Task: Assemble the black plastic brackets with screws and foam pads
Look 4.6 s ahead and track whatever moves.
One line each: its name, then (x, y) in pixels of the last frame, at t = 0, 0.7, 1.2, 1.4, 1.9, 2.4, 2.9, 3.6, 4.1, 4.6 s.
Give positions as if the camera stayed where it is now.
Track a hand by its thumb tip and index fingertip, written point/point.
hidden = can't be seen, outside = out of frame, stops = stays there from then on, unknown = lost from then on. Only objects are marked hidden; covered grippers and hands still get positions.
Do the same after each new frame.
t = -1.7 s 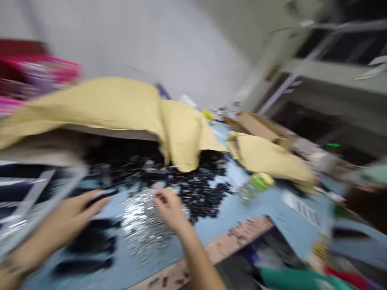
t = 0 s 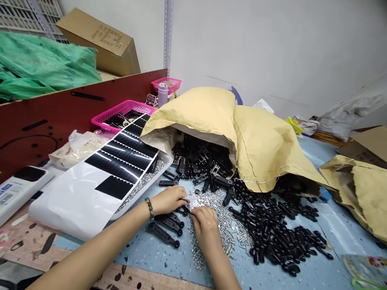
black plastic bracket: (183, 209) (178, 207) (173, 201) stops
left hand: (187, 200)/(189, 204) (183, 198)/(185, 201) (191, 202)/(192, 203) (217, 213)/(219, 214) (216, 202)/(215, 206) (170, 196)/(171, 192) (173, 205)/(173, 212) (218, 213)/(221, 217) (191, 193)/(194, 195) (171, 212)/(174, 215)
right hand: (194, 212)/(189, 210) (190, 210)/(185, 209) (229, 221)/(230, 218) (223, 218)/(220, 215) (226, 216)/(220, 209) (182, 204)/(178, 206) (181, 206)/(178, 208) (228, 216)/(224, 218) (206, 211)/(203, 210) (180, 206)/(176, 209)

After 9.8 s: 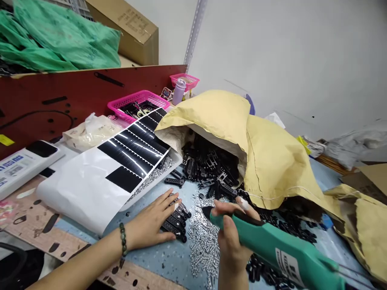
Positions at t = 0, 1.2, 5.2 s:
green electric screwdriver: (272, 246) (249, 230) (247, 262)
right hand: (227, 215)/(240, 202) (213, 209)/(216, 204) (208, 239)/(208, 236)

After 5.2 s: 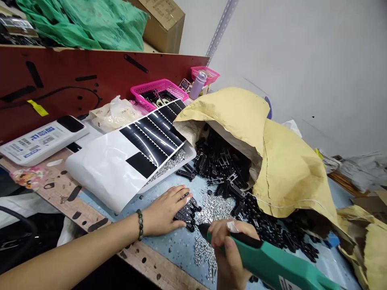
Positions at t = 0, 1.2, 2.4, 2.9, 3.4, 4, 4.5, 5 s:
green electric screwdriver: (269, 263) (268, 252) hidden hidden hidden hidden hidden hidden
white backing sheet with black foam pads: (130, 155) (130, 155) (130, 155) (130, 155) (110, 168) (136, 154) (127, 161) (123, 160)
strip of black foam pads: (141, 164) (141, 164) (141, 164) (141, 164) (141, 164) (147, 169) (149, 166) (103, 204)
left hand: (185, 224)/(194, 196) (186, 225)/(194, 197) (181, 229)/(190, 198) (141, 230)/(150, 207) (76, 199)/(97, 191) (115, 188)/(124, 167) (84, 199)/(107, 181) unknown
right hand: (227, 233)/(226, 230) (222, 224)/(222, 216) unknown

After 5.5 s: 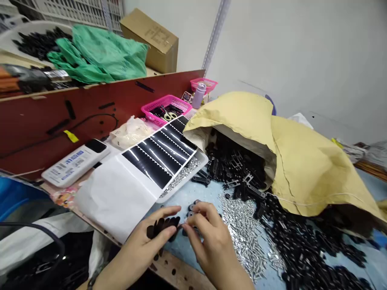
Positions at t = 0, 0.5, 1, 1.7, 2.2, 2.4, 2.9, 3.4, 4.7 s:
strip of black foam pads: (163, 228) (180, 256) (186, 251) (186, 244) (187, 244) (187, 244) (189, 245) (182, 224) (186, 232)
left hand: (173, 223)/(178, 207) (164, 248)/(194, 237) (172, 246)/(197, 233) (169, 244)/(198, 226) (170, 243)/(199, 225) (170, 243)/(200, 225) (177, 240)/(201, 226) (183, 222)/(197, 207) (184, 226)/(200, 217)
right hand: (194, 224)/(190, 221) (207, 226)/(209, 240) (206, 227)/(214, 239) (209, 221)/(207, 223) (209, 220)/(208, 224) (209, 219)/(208, 223) (207, 223)/(209, 222) (205, 228)/(200, 223) (206, 218)/(211, 209)

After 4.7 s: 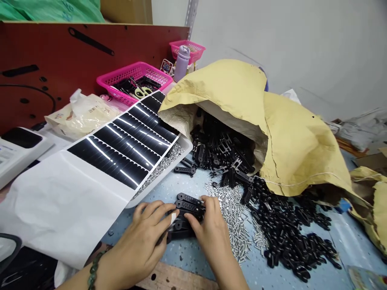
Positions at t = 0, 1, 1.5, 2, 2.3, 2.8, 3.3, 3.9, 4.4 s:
strip of black foam pads: (162, 238) (165, 236) (165, 235) (171, 233) (165, 222) (155, 203) (171, 225) (178, 222) hidden
left hand: (162, 229)/(181, 216) (166, 225)/(181, 212) (164, 224)/(183, 208) (169, 222)/(186, 205) (166, 221)/(187, 206) (165, 205)/(181, 185) (167, 216)/(188, 199) (179, 212)/(191, 199) (180, 234)/(189, 196)
right hand: (189, 214)/(194, 204) (195, 202)/(192, 206) (194, 202)/(190, 208) (195, 204)/(194, 203) (197, 205)/(198, 195) (199, 208)/(196, 204) (197, 194)/(194, 198) (196, 195)/(193, 199) (197, 201)/(191, 192)

